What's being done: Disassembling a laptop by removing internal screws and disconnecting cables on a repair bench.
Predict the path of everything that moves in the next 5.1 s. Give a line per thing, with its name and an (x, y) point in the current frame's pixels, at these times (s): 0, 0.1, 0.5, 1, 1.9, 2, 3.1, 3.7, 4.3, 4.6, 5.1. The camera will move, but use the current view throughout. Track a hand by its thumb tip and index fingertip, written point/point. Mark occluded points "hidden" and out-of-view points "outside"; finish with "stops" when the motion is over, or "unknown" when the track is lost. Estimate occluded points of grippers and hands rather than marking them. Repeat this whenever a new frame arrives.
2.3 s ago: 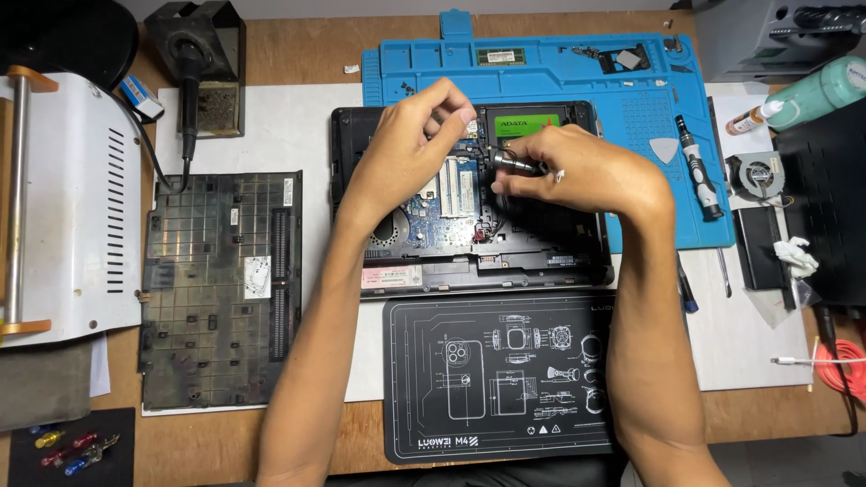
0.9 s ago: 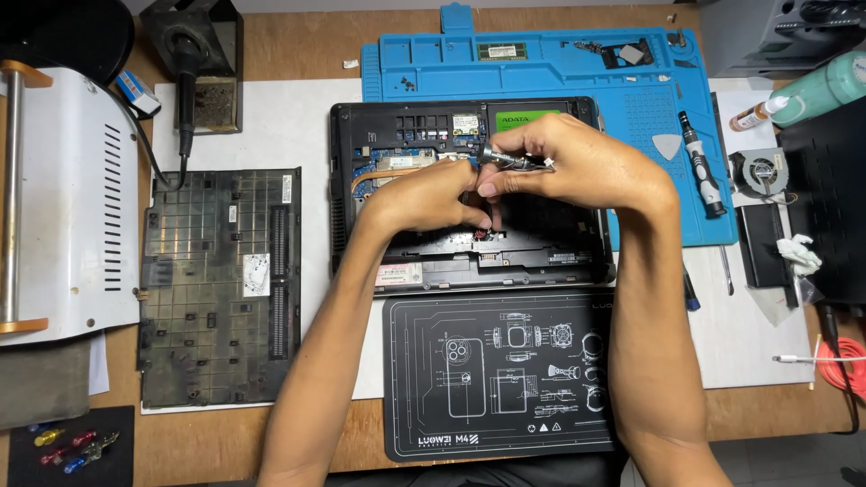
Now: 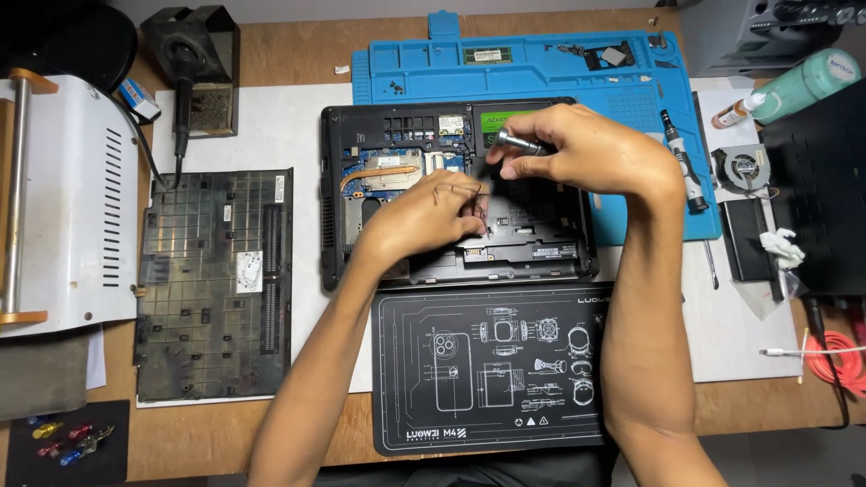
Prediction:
silver precision screwdriver: (518, 143) (525, 140) (509, 156) (468, 148) (472, 211) (473, 211) (471, 212) (471, 214) (485, 214) (512, 251) (501, 281)
black wire harness with white connector: (460, 193) (462, 214) (490, 290) (478, 290) (476, 282) (479, 282) (481, 279) (481, 278) (482, 290) (497, 288) (492, 297)
left hand: (488, 228)/(477, 215) (483, 226)/(490, 204) (484, 288)/(501, 261) (487, 289)/(497, 266) (481, 282)/(488, 271) (480, 282)/(488, 272) (485, 279)/(492, 269) (488, 280)/(491, 270) (490, 283)/(494, 266) (471, 278)/(488, 263) (437, 242)/(448, 236)
right hand: (500, 175)/(505, 172) (509, 168)/(518, 170) (501, 179)/(494, 175) (462, 168)/(453, 156) (471, 226)/(461, 225) (470, 226)/(462, 225) (470, 223)/(467, 226) (477, 223)/(462, 221) (482, 226)/(468, 225) (512, 257)/(493, 244) (485, 263)/(482, 260)

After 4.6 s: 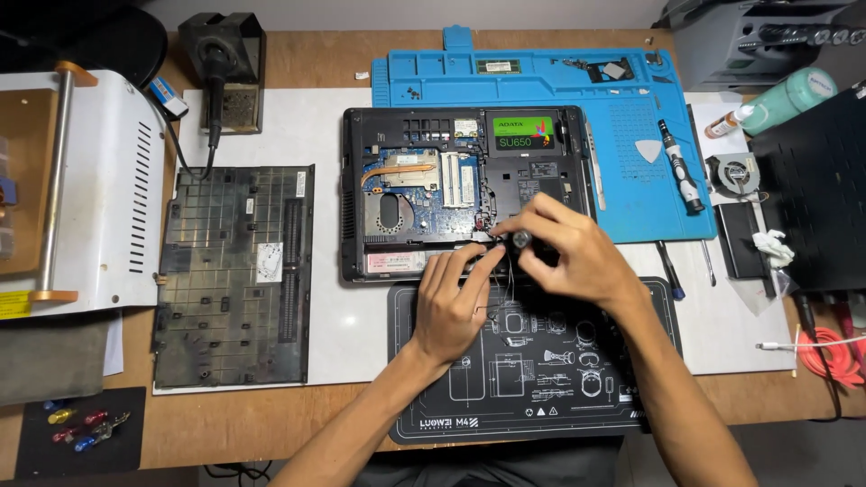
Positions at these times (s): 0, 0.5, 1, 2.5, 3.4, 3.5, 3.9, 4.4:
silver precision screwdriver: (522, 242) (512, 270) (517, 274) (522, 277) (526, 281) stops
left hand: (484, 267)/(501, 252) (452, 233)/(462, 227) (482, 221)/(476, 222) (484, 221)/(480, 227) (476, 212)/(478, 218) (472, 210)/(488, 208) (460, 218)/(485, 219) (470, 223)/(500, 220)
right hand: (523, 248)/(505, 236) (497, 253)/(494, 251) (505, 250)/(502, 250) stops

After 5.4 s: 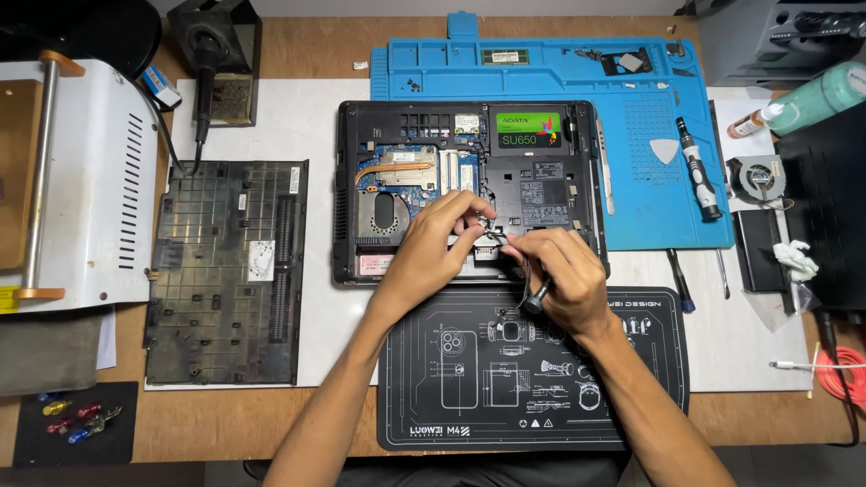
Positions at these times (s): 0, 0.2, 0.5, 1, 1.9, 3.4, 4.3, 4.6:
silver precision screwdriver: (536, 294) (539, 291) (537, 295) (561, 314) (596, 205) (497, 55) (434, 85) (432, 85)
black wire harness with white connector: (522, 261) (525, 260) (522, 257) (515, 246) (493, 206) stops
left hand: (479, 230)/(494, 216) (478, 229)/(492, 214) (478, 230)/(487, 216) (480, 225)/(489, 210) (464, 196)/(477, 193) (379, 104)/(391, 98) stops
right hand: (511, 244)/(510, 246) (513, 244)/(512, 245) (513, 245)/(511, 248) (526, 268)/(518, 254) (595, 213)/(593, 177) (476, 75)/(487, 46) (424, 92)/(423, 75) (420, 90)/(420, 77)

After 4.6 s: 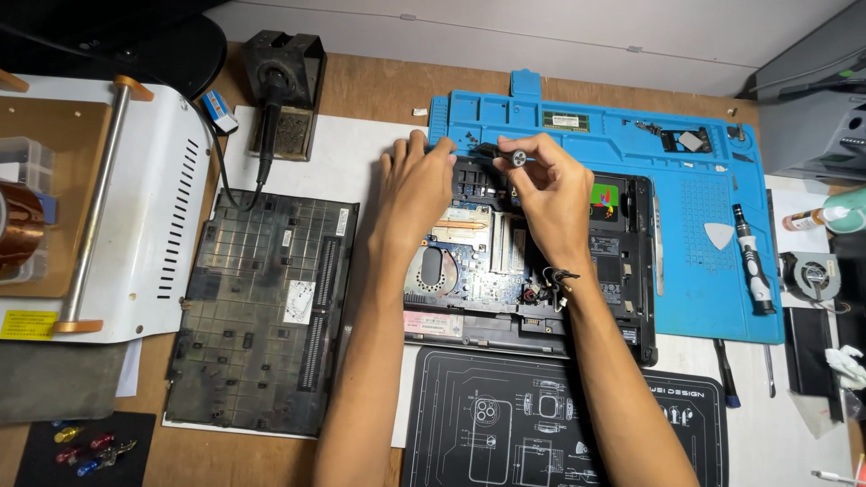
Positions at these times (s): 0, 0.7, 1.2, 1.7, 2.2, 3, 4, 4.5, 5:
silver precision screwdriver: (509, 157) (533, 136) (578, 146) (565, 161) (588, 160) (639, 138) (639, 145) (620, 116) (573, 150)
left hand: (449, 158)/(453, 153) (468, 156)/(469, 134) (478, 145)/(482, 148) (521, 154)/(525, 162) (539, 164)/(550, 165) (516, 154)/(518, 145) (518, 161)/(516, 146) (520, 164)/(520, 149) (522, 167)/(524, 147)
right hand: (495, 159)/(498, 148) (552, 135)/(551, 129) (601, 123)/(585, 122) (522, 168)/(533, 154) (557, 157)/(567, 158) (621, 151)/(620, 146) (636, 155)/(621, 159) (610, 132)/(611, 133) (544, 176)/(554, 168)

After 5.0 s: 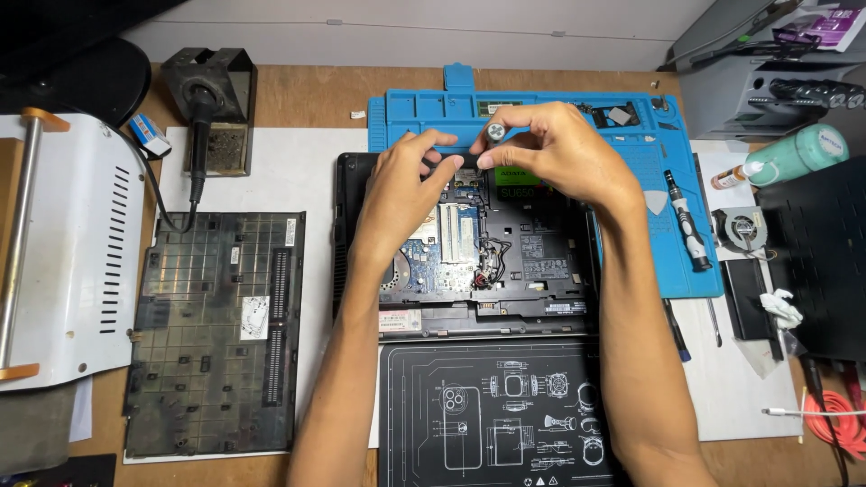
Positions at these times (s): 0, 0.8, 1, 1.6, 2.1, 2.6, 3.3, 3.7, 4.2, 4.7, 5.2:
black wire harness with white connector: (495, 254) (495, 254) (495, 254) (495, 254) (548, 292) (553, 298) (522, 263) stops
left hand: (454, 159)/(455, 139) (461, 163)/(466, 140) (461, 162)/(467, 140) (477, 167)/(480, 163) (527, 277)/(520, 285) (538, 296)/(534, 293) (516, 240)/(509, 238) (472, 165)/(481, 158) (477, 182)/(492, 167) (477, 177)/(489, 162) (456, 167)/(475, 152)
right hand: (472, 165)/(479, 157) (476, 168)/(487, 158) (474, 167)/(487, 158) (483, 163)/(491, 151) (479, 158)/(492, 151) (487, 169)/(491, 157) (483, 152)/(503, 140) (473, 163)/(497, 153) (478, 172)/(490, 155) (485, 163)/(498, 148) (489, 155)/(503, 143)

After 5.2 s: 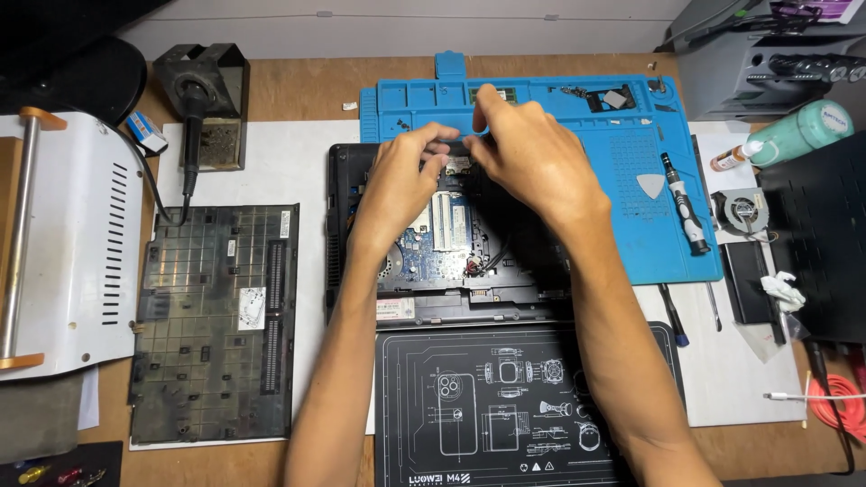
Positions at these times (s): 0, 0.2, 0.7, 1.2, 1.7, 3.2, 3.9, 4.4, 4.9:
silver precision screwdriver: hidden hidden (485, 142) (478, 147) (475, 150) (525, 125) (519, 118) (513, 112) (470, 146)
left hand: (443, 154)/(461, 138) (446, 158)/(464, 144) (450, 164)/(467, 149) (447, 165)/(464, 148) (446, 166)/(462, 148) (454, 166)/(466, 147) (457, 166)/(466, 146) (442, 160)/(460, 140) (431, 157)/(451, 134)
right hand: (474, 140)/(488, 127) (460, 145)/(492, 133) (461, 147)/(482, 128) (472, 165)/(473, 137) (483, 171)/(472, 138) (521, 135)/(507, 127) (533, 125)/(507, 110) (483, 126)/(495, 124) (466, 161)/(465, 151)

